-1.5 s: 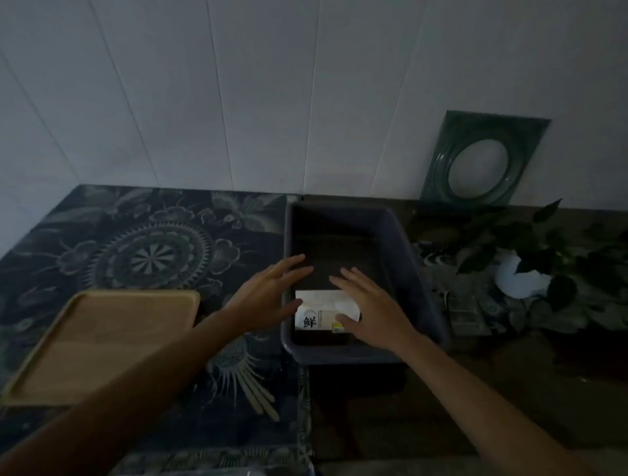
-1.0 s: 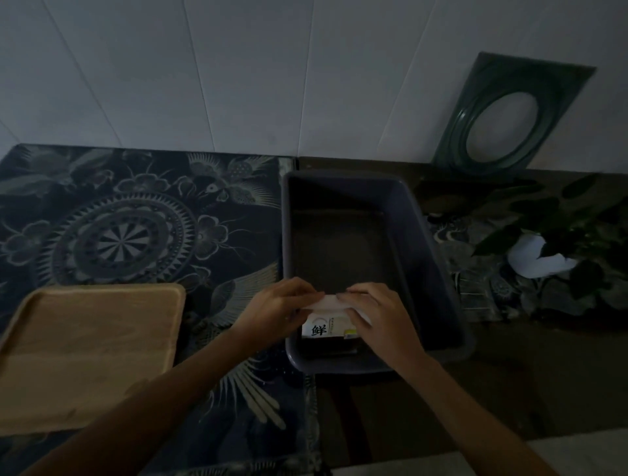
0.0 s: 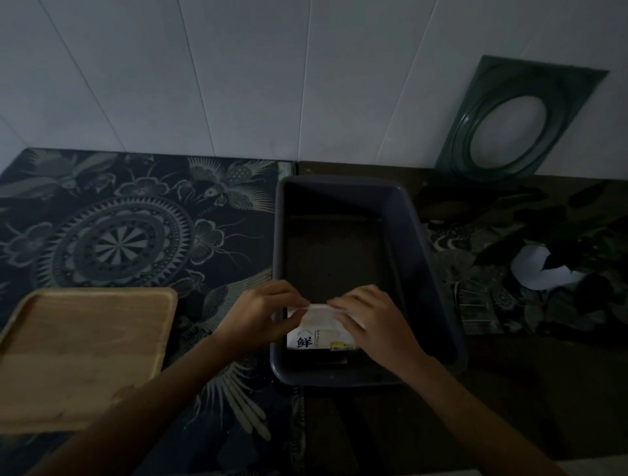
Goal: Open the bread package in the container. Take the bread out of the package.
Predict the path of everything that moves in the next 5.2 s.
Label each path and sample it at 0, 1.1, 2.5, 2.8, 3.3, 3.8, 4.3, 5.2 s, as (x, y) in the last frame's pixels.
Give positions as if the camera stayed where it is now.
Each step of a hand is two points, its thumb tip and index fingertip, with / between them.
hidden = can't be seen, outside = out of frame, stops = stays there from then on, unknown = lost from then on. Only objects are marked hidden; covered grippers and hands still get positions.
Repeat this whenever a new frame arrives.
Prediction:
white paper bread bag: (320, 330) (323, 310) (325, 320) (323, 320) (322, 312) (320, 315) (330, 319) (330, 319)
slice of bread: hidden (326, 321) hidden hidden hidden (324, 310) (366, 257) (274, 220)
left hand: (304, 311)/(307, 305) (305, 263)/(306, 264) (308, 268)/(309, 269) (304, 269)/(306, 267) (304, 268)/(304, 264) (307, 270)/(305, 265) (329, 287)/(318, 219) (231, 228)/(234, 204)
right hand: (338, 315)/(332, 302) (348, 338)/(342, 335) (307, 331)/(312, 287) (300, 332)/(310, 291) (310, 311)/(313, 297) (318, 307)/(326, 263) (369, 245)/(370, 206) (290, 202)/(286, 180)

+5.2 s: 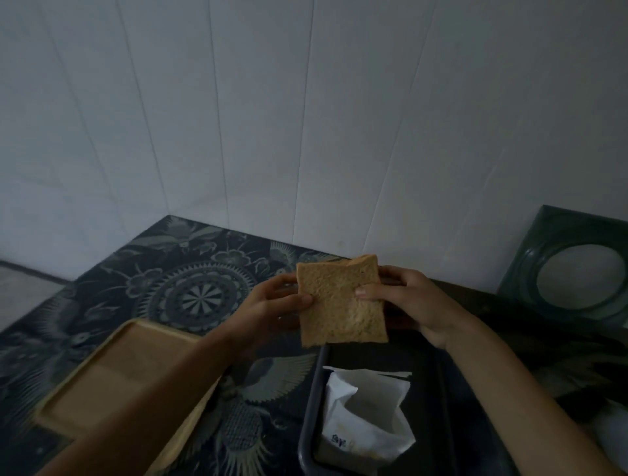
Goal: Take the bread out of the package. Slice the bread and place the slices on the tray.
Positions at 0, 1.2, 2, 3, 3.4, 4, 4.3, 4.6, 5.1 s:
slice of bread: (341, 302) (158, 407) (157, 410) (85, 386) (85, 392) stops
left hand: (308, 301)/(313, 284) (137, 393)/(145, 388) (138, 399)/(139, 410) (69, 376)/(72, 373) (63, 381)/(72, 377) (72, 365)/(79, 363) (118, 371)/(125, 368) (138, 408)/(146, 400) (128, 406)/(137, 394)
right hand: (356, 292)/(355, 275) (171, 401)/(194, 399) (167, 406)/(181, 406) (101, 381)/(109, 378) (108, 391)/(112, 387) (114, 376)/(123, 366) (173, 376)/(173, 371) (175, 405)/(188, 407) (165, 399)/(167, 400)

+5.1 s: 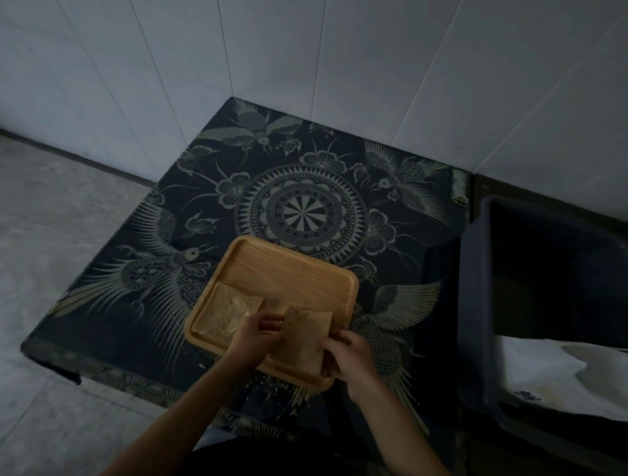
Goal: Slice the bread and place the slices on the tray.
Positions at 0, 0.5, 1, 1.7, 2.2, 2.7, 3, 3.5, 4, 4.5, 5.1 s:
slice of bread: (302, 341) (260, 274) (250, 264) stops
slice of bread: hidden (306, 346) (306, 346) (306, 346) (306, 346) (306, 346) (306, 346) (306, 346) (307, 344) (304, 343) (324, 295)
left hand: (280, 337)/(281, 324) (240, 271)/(240, 260) (232, 264)/(234, 255) (228, 259)/(232, 253) (214, 269)/(221, 272) (215, 275)/(223, 276) (219, 268)/(225, 266) (281, 306)/(284, 300) (283, 337)/(285, 329) (282, 335)/(284, 331) (304, 287)/(307, 284)
right hand: (319, 335)/(319, 335) (280, 278)/(282, 277) (268, 266)/(274, 263) (273, 275)/(275, 266) (272, 297)/(271, 288) (271, 295)/(272, 286) (282, 289)/(284, 279) (342, 324)/(345, 320) (320, 345)/(322, 343) (320, 349)/(321, 345) (338, 298)/(342, 297)

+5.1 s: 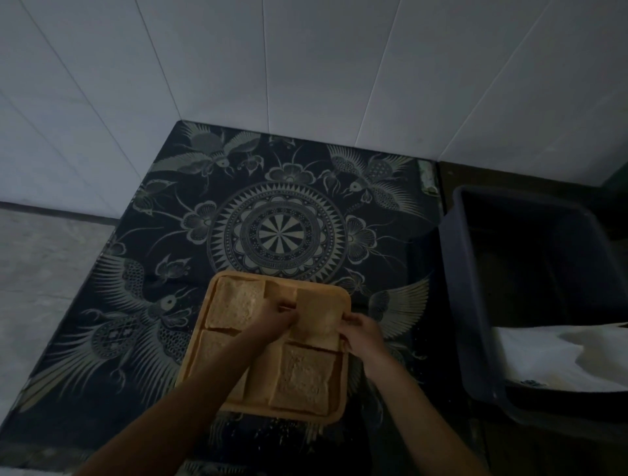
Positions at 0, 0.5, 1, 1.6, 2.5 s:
left hand: (295, 316)/(297, 312) (289, 315)/(296, 314) (280, 330)/(287, 327) (281, 336)/(285, 328) (283, 340)/(285, 330)
right hand: (332, 321)/(336, 318) (334, 318)/(335, 313) (338, 358)/(338, 346) (334, 358)/(335, 343) (340, 360)/(332, 346)

